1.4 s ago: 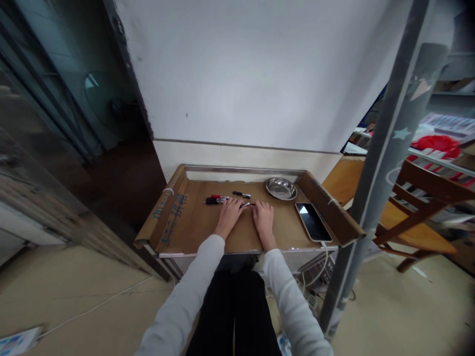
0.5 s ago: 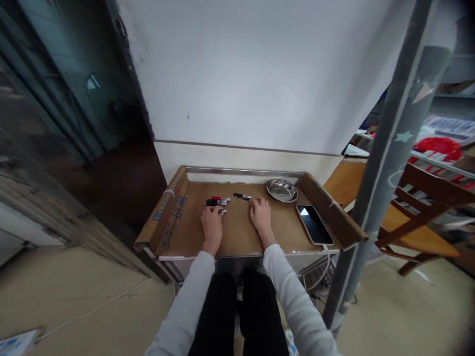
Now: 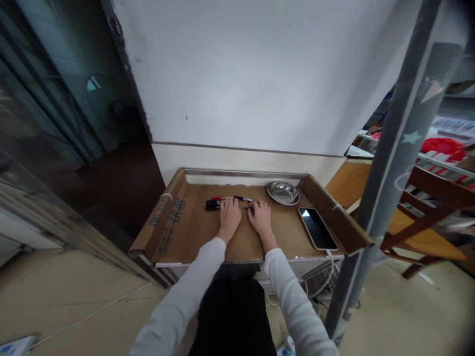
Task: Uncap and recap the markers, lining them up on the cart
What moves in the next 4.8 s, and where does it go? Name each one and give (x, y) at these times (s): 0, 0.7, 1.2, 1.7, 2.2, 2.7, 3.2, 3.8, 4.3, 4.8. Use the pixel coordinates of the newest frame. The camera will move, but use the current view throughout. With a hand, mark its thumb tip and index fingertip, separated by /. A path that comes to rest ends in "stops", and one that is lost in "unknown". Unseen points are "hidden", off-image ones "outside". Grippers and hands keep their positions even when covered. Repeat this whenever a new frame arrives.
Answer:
black marker: (243, 199) (243, 199) (243, 199) (243, 199) (243, 199) (244, 196) (245, 210) (238, 213) (217, 212) (214, 213)
left hand: (236, 207)/(237, 202) (237, 202)/(236, 199) (233, 203)/(234, 202) (242, 206)/(245, 205) (245, 206)/(250, 205) (244, 205)/(251, 197) (250, 214)/(252, 210) (239, 214)/(243, 210) (223, 213)/(225, 209) (236, 220)/(241, 220)
right hand: (251, 209)/(251, 207) (252, 208)/(251, 207) (252, 207)/(252, 206) (252, 207)/(250, 206) (254, 205)/(251, 203) (254, 210)/(252, 210) (262, 211)/(259, 209) (248, 225)/(246, 202) (253, 218)/(251, 207) (253, 218)/(249, 210)

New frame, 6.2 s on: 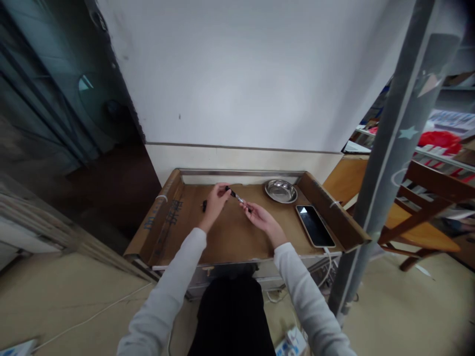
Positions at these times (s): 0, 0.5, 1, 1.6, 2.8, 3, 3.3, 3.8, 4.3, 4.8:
black marker: (235, 195) (240, 203) stops
black marker: (210, 210) (210, 210) (210, 210) (210, 210) (237, 202) (233, 205) (236, 207) stops
left hand: (229, 191)/(229, 186) (232, 205)/(237, 203) (238, 211)/(242, 206) (229, 205)/(230, 203) (231, 198)/(229, 193) (227, 201)/(225, 199) (234, 211)/(236, 209) (237, 210)/(236, 207) (236, 212)/(237, 211) (233, 210)/(234, 207)
right hand: (247, 205)/(243, 202) (238, 213)/(231, 207) (247, 211)/(243, 211) (247, 207)/(244, 204) (246, 207)/(243, 205) (255, 205)/(253, 202) (245, 210)/(244, 207) (240, 211)/(236, 209) (244, 216)/(241, 212) (247, 210)/(242, 209)

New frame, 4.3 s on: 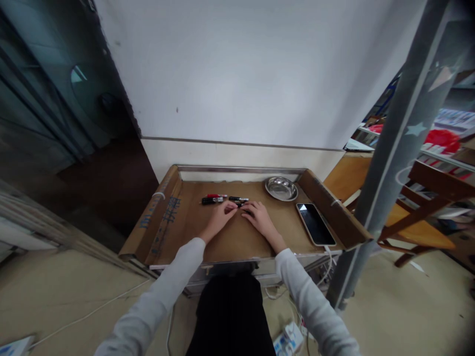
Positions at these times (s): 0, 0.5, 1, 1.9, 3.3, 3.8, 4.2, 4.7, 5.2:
black marker: (212, 203) (212, 203) (212, 203) (239, 207) stops
black marker: (212, 200) (212, 200) (212, 200) (212, 200) (212, 200) (213, 199) (212, 207) (236, 213) (229, 215)
left hand: (236, 210)/(237, 208) (233, 208)/(234, 205) (213, 204)/(213, 201) (240, 207)/(243, 196) (237, 213)/(237, 213) (216, 201)/(215, 194) (214, 208)/(213, 207) (243, 209)/(244, 200) (224, 210)/(222, 207)
right hand: (244, 214)/(242, 210) (247, 208)/(242, 207) (249, 208)/(247, 206) (241, 204)/(241, 203) (246, 214)/(246, 211) (251, 212)/(249, 205) (243, 209)/(241, 204) (239, 205)/(237, 207) (253, 209)/(250, 209)

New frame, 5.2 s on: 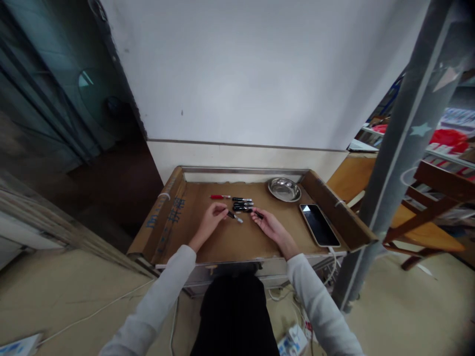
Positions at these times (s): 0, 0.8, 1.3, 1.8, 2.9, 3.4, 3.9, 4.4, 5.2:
red marker: (220, 197) (220, 197) (220, 197) (220, 197) (220, 197) (220, 198) (218, 203) (218, 209) (229, 211)
black marker: (233, 215) (241, 210) stops
small black marker cap: (258, 215) (247, 216) (248, 217) (243, 214) hidden hidden hidden hidden hidden
left hand: (228, 210)/(225, 207) (236, 214)/(240, 213) (234, 214)/(238, 213) (238, 217)/(240, 213) (236, 213)/(239, 212) (231, 205)/(232, 202) (214, 206)/(215, 204) (214, 213)/(214, 211) (223, 213)/(224, 206)
right hand: (256, 210)/(253, 209) (251, 220)/(245, 212) (261, 212)/(262, 213) (241, 215)/(241, 214) (251, 212)/(249, 211) (252, 212)/(249, 212) (242, 217)/(242, 215) (239, 219)/(237, 217) (245, 204)/(237, 206)

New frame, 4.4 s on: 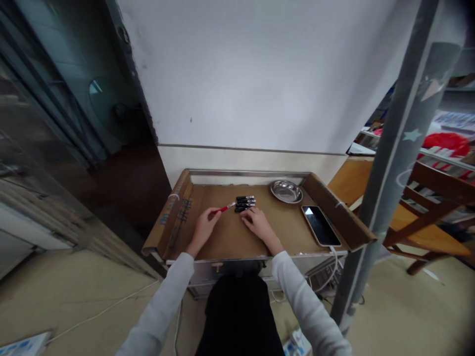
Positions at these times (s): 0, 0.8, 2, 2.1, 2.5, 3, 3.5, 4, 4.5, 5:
red marker: (224, 209) (234, 211) (245, 214) stops
left hand: (220, 212)/(220, 211) (229, 213)/(230, 206) (241, 217)/(242, 215) (240, 217)/(242, 215) (245, 220)/(248, 215) (244, 218)/(246, 217) (222, 213)/(221, 209) (222, 213)/(221, 210) (234, 213)/(237, 210) (243, 215)/(243, 214)
right hand: (244, 218)/(242, 217) (249, 204)/(242, 206) (249, 220)/(242, 215) (248, 222)/(243, 214) (256, 219)/(256, 217) (253, 219)/(252, 217) (267, 214)/(268, 211) (267, 215)/(268, 213) (261, 215)/(258, 215) (256, 216)/(254, 215)

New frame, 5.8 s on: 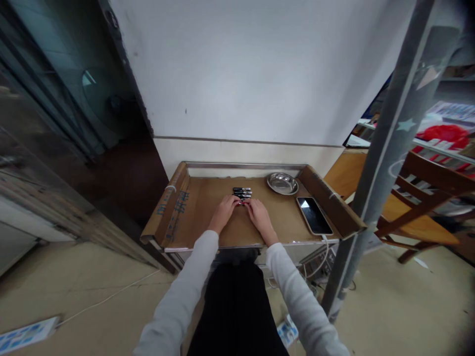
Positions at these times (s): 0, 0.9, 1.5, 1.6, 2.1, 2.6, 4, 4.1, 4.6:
red marker: (242, 204) (241, 203) (238, 204) (237, 204) (219, 196) stops
black marker: (241, 200) (241, 200) (241, 200) (241, 200) (241, 200) (242, 200) (239, 203) (239, 203) (220, 197)
left hand: (238, 203)/(241, 203) (241, 206)/(242, 201) (242, 206)/(241, 203) (242, 206)/(242, 203) (228, 196)/(229, 195) (238, 203)/(239, 202) (242, 204)/(243, 200) (241, 204)/(243, 200) (224, 197)/(225, 195)
right hand: (247, 205)/(243, 204) (244, 208)/(241, 206) (250, 204)/(248, 203) (248, 205)/(245, 203) (252, 206)/(248, 202) (250, 205)/(250, 203) (255, 203)/(254, 203) (255, 203)/(253, 203) (253, 206)/(247, 196)

